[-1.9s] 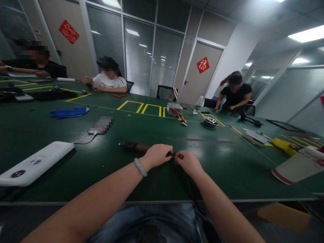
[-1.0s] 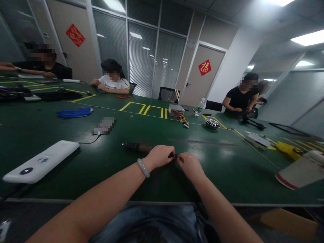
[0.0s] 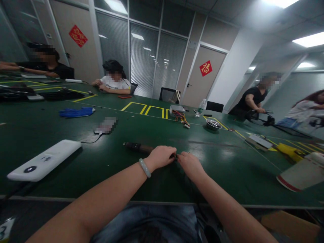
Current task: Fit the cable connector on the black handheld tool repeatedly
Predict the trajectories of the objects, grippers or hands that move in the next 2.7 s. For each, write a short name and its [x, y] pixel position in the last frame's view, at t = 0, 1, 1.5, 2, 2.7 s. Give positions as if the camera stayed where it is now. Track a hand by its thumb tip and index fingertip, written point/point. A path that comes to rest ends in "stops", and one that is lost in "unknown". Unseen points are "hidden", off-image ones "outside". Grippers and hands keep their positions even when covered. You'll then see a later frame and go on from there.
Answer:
black handheld tool with cable: [151, 151] [154, 150] [203, 156] [238, 161] [239, 163]
left hand: [175, 158]/[173, 156] [176, 154]/[178, 147] [172, 155]/[173, 145] [172, 156]/[171, 146] [171, 159]/[173, 148]
right hand: [180, 158]/[178, 160] [186, 152]/[185, 152] unknown

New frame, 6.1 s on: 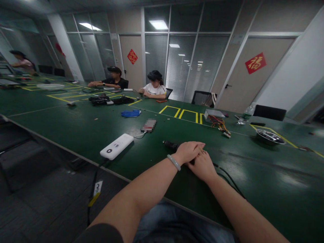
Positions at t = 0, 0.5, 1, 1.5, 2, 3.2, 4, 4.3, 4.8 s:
black handheld tool with cable: [185, 151] [188, 155] [192, 155] [192, 154] stops
left hand: [203, 145]/[205, 145] [212, 167]/[211, 155] [213, 174]/[213, 165] [213, 172]/[213, 166] [213, 171]/[213, 165] [215, 166]/[215, 164] [215, 166]/[214, 164] [215, 166]/[213, 164] [216, 165]/[219, 159]
right hand: [189, 160]/[191, 151] [219, 174]/[216, 164] [219, 177]/[218, 174] [225, 177]/[226, 173] [235, 185]/[235, 186] [223, 169]/[222, 168] [220, 169]/[219, 168] [220, 167]/[218, 167] [222, 163]/[221, 162]

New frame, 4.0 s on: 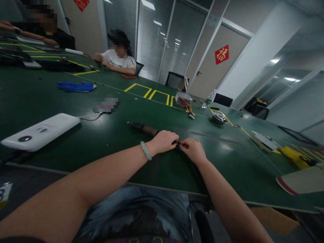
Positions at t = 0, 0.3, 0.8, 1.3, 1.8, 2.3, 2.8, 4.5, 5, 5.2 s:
black handheld tool with cable: [153, 132] [153, 132] [154, 132] [210, 147] [246, 157] [248, 157] [248, 157] [242, 154] [174, 141] [148, 136]
left hand: [176, 144]/[176, 142] [176, 143]/[176, 142] [177, 143]/[180, 137] [177, 145]/[178, 135] [177, 146]/[177, 136] [173, 147]/[177, 137] [172, 148]/[177, 138] [175, 147]/[177, 137] [180, 139]/[184, 130] [176, 137]/[181, 132]

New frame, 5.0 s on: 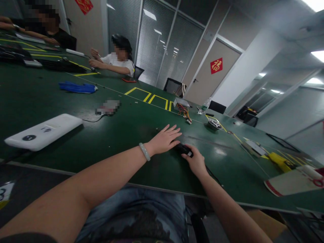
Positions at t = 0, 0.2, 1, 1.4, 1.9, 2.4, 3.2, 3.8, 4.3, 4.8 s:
black handheld tool with cable: [175, 144] [152, 138] [153, 138] [155, 137] [156, 138] [155, 137] [154, 137] [188, 144] [233, 160] [232, 159]
left hand: [179, 142]/[183, 134] [177, 140]/[181, 136] [173, 150]/[174, 146] [173, 149]/[175, 147] [175, 150]/[175, 147] [175, 150]/[175, 147] [175, 150]/[175, 147] [175, 147]/[178, 138] [174, 148]/[172, 138] [173, 148]/[173, 139]
right hand: [184, 154]/[186, 146] [165, 149]/[166, 144] [178, 155]/[179, 158] [182, 149]/[177, 148] [181, 150]/[180, 150] [180, 151]/[179, 150] [179, 150]/[178, 149] [209, 154]/[209, 155] [250, 185]/[253, 190] [189, 148]/[190, 142]

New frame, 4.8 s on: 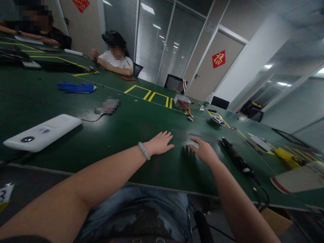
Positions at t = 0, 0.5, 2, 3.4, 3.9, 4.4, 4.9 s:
black handheld tool with cable: [236, 157] [236, 157] [233, 155] [183, 140] [154, 134] [158, 136] [146, 130]
right hand: [191, 145]/[191, 139] [172, 143]/[170, 134] [245, 155]/[247, 156] [185, 146]/[187, 140] [171, 139]/[169, 132] [196, 166]/[195, 163] [177, 141]/[178, 140]

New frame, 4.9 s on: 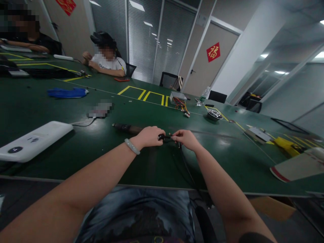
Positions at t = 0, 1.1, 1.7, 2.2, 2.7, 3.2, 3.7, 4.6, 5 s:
black handheld tool with cable: [138, 130] [141, 131] [140, 131] [140, 131] [140, 130] [140, 130] [143, 130] [191, 137] [212, 140]
left hand: [163, 141]/[165, 137] [166, 139]/[165, 136] [166, 138]/[165, 136] [166, 138]/[165, 136] [166, 138]/[165, 136] [165, 138]/[165, 136] [165, 138]/[169, 130] [168, 145]/[169, 134] [168, 147]/[173, 138]

